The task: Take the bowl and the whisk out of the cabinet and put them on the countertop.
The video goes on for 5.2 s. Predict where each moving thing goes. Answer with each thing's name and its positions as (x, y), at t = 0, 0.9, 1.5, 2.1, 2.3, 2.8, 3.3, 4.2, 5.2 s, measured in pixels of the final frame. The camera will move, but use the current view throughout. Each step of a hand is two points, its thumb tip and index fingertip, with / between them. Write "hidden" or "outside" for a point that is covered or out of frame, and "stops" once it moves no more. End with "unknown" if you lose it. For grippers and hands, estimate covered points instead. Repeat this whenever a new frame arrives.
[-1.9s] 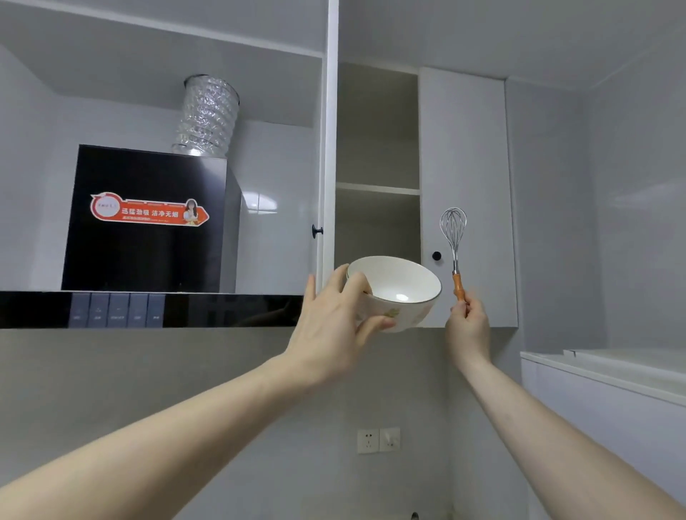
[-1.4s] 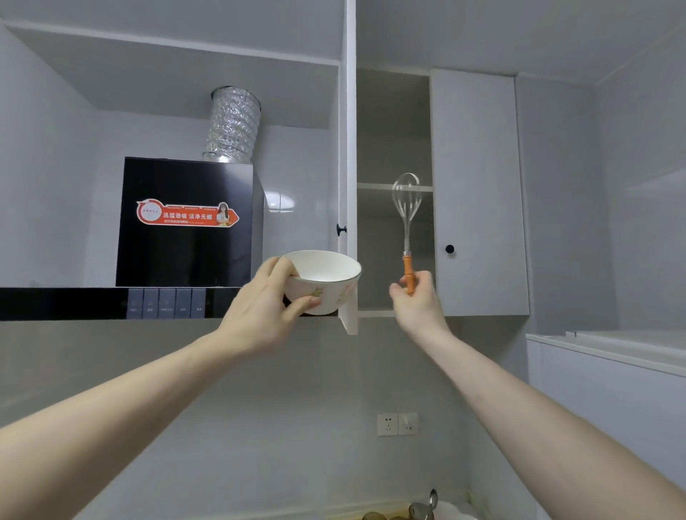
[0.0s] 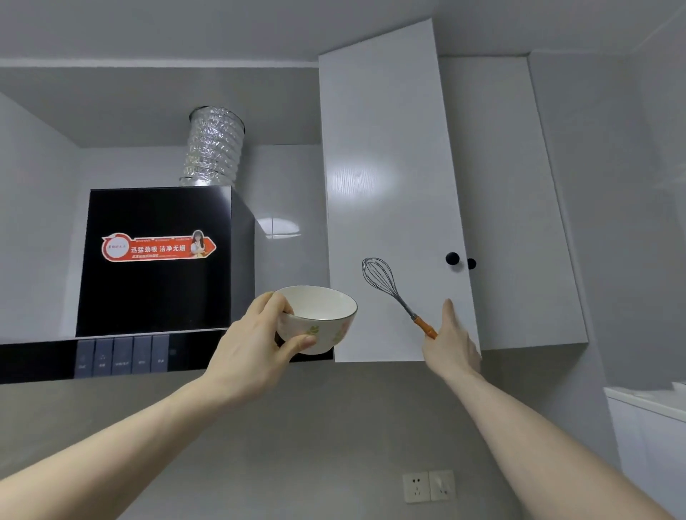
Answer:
white ceramic bowl with dark rim: (315, 317) (316, 343) (228, 461) outside outside outside outside outside outside
wire whisk with orange handle: (401, 301) (392, 306) (315, 391) outside outside outside outside outside outside
white cabinet door with black knob: (392, 204) (391, 215) (383, 274) stops
left hand: (312, 334)/(291, 324) (319, 357)/(301, 350) (220, 507)/(198, 490) outside outside unknown
right hand: (438, 336)/(454, 297) (421, 333)/(442, 300) (310, 442)/(305, 445) outside outside outside outside outside outside

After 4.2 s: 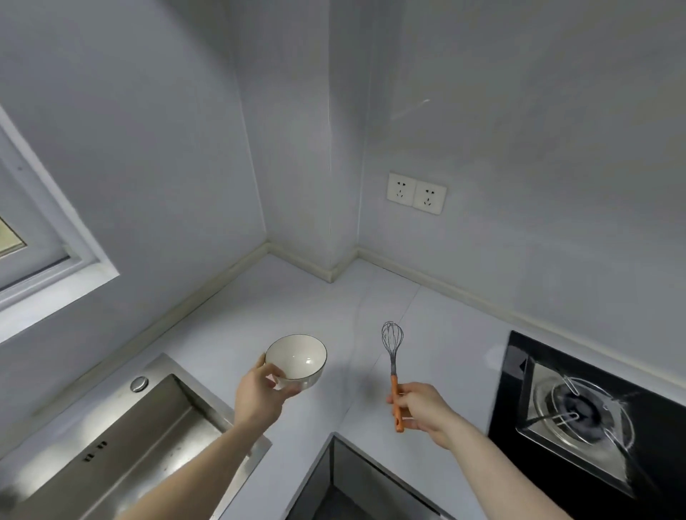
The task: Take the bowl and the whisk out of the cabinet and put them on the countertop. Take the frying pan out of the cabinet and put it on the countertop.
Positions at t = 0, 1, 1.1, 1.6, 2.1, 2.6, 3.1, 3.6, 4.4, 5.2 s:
white ceramic bowl with dark rim: (296, 361) (286, 321) (288, 319) (289, 317) (287, 315) (287, 315) (287, 315) hidden hidden hidden
wire whisk with orange handle: (393, 373) (338, 328) (338, 327) (335, 327) (328, 330) (328, 330) (328, 330) hidden hidden hidden
left hand: (306, 388)/(285, 386) (285, 335)/(282, 338) (285, 332)/(280, 332) (276, 334)/(281, 333) (266, 384)/(271, 370) (355, 409)/(362, 392) outside unknown
right hand: (403, 407)/(393, 404) (340, 340)/(335, 347) (340, 342)/(337, 343) (333, 344)/(335, 337) (331, 355)/(335, 343) (414, 424)/(422, 394) outside unknown

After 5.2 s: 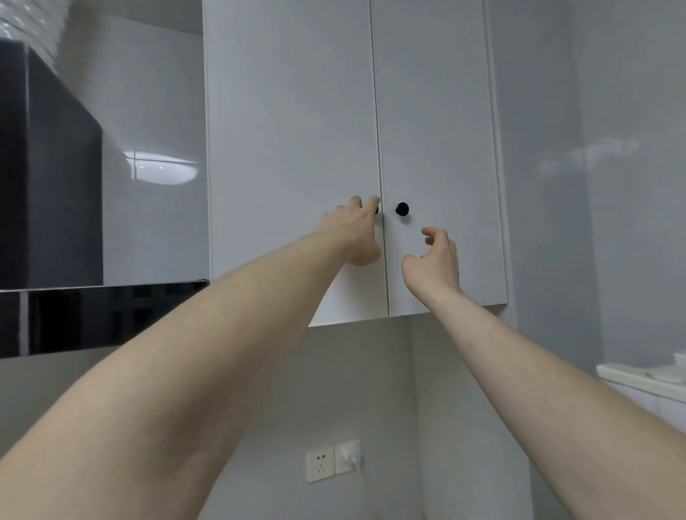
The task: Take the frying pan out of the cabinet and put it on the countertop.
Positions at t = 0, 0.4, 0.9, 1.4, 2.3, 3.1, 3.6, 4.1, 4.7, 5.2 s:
white cabinet door with black knob: (294, 150) (296, 134) (316, 113) (255, 97) (169, 102) (167, 97) (176, 97) (178, 95) (159, 55) outside
flat black two-handled frying pan: hidden hidden hidden (370, 295) (372, 291) (337, 296) (321, 301) (312, 290) (330, 225) (384, 208)
left hand: (366, 244)/(372, 207) (371, 225)/(371, 210) (410, 193)/(396, 187) (297, 127)/(240, 137) (176, 116)/(113, 129) (173, 115)/(112, 125) (180, 110)/(116, 119) (183, 112)/(119, 117) (179, 114)/(129, 132) (180, 121)/(133, 115)
right hand: (413, 257)/(425, 230) (431, 242)/(440, 217) (450, 214)/(449, 205) (385, 241)/(381, 226) (340, 302)/(343, 303) (359, 288)/(347, 289) (291, 307)/(280, 305) (315, 277)/(325, 288) (333, 144)/(329, 155) (407, 67)/(398, 88)

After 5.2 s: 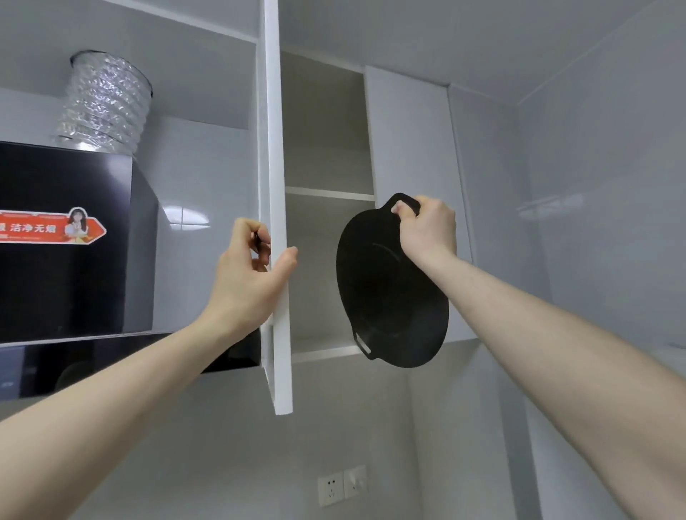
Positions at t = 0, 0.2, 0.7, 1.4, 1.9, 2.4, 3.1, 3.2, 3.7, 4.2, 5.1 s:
white cabinet door with black knob: (271, 198) (257, 197) (229, 167) (312, 185) (339, 201) (344, 212) (376, 278) (376, 278) (376, 278) hidden hidden
flat black two-handled frying pan: (392, 285) (411, 306) (469, 413) outside (480, 498) (437, 492) outside outside outside hidden hidden
left hand: (292, 250)/(268, 247) (292, 274)/(265, 238) (313, 366)/(286, 289) (336, 363)/(362, 309) (302, 379)/(329, 338) (303, 377)/(325, 342) (247, 471)/(272, 441) outside/(210, 517) unknown
right hand: (401, 202)/(396, 209) (419, 212)/(411, 225) (440, 278)/(436, 291) (450, 376)/(444, 388) (436, 379)/(432, 388) (405, 384)/(399, 394) (344, 435)/(346, 451) (303, 467)/(306, 486) outside unknown

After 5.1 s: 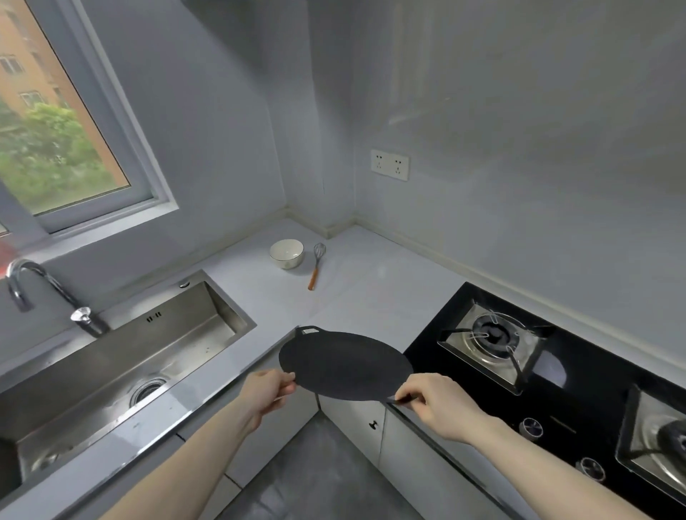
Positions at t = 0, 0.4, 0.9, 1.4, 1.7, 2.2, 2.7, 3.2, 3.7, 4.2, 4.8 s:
flat black two-handled frying pan: (345, 366) (331, 338) (337, 331) (355, 315) (358, 312) (359, 299) (363, 279) (366, 267) (367, 261) stops
left hand: (288, 380)/(291, 382) (280, 342)/(283, 344) (293, 339)/(293, 343) (315, 331)/(312, 323) (307, 331)/(321, 317) (311, 319)/(328, 299) (320, 293)/(334, 278) (327, 283)/(340, 268) (327, 296)/(339, 276) (315, 307)/(333, 286) (297, 316)/(326, 297)
right hand: (412, 399)/(395, 400) (382, 368)/(366, 368) (371, 371)/(359, 368) (380, 357)/(374, 351) (378, 346)/(379, 342) (351, 340)/(366, 322) (362, 315)/(372, 297) (373, 300)/(376, 284) (357, 305)/(368, 286) (350, 324)/(361, 299) (347, 303)/(360, 290)

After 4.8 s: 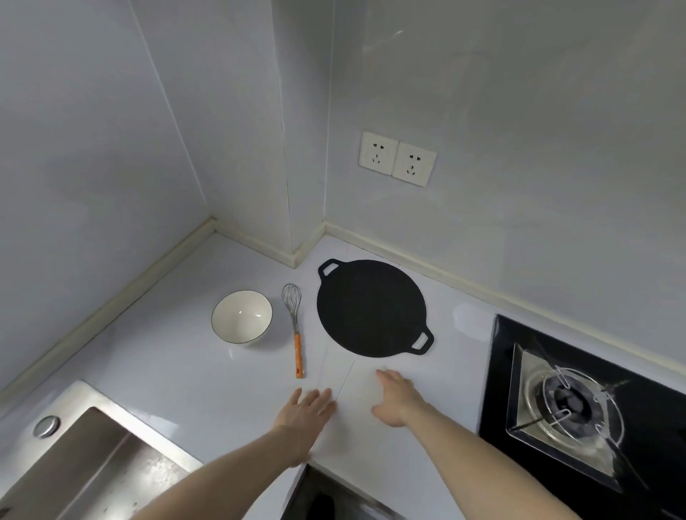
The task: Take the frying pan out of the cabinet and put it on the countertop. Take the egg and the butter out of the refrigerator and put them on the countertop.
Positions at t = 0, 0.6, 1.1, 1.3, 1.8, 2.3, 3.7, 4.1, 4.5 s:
left hand: (298, 446)/(335, 397) (299, 458)/(333, 394) (315, 466)/(341, 418) (349, 480)/(370, 430) outside unknown
right hand: (377, 406)/(381, 368) (377, 434)/(376, 389) (388, 466)/(393, 423) (430, 495)/(437, 447) outside unknown

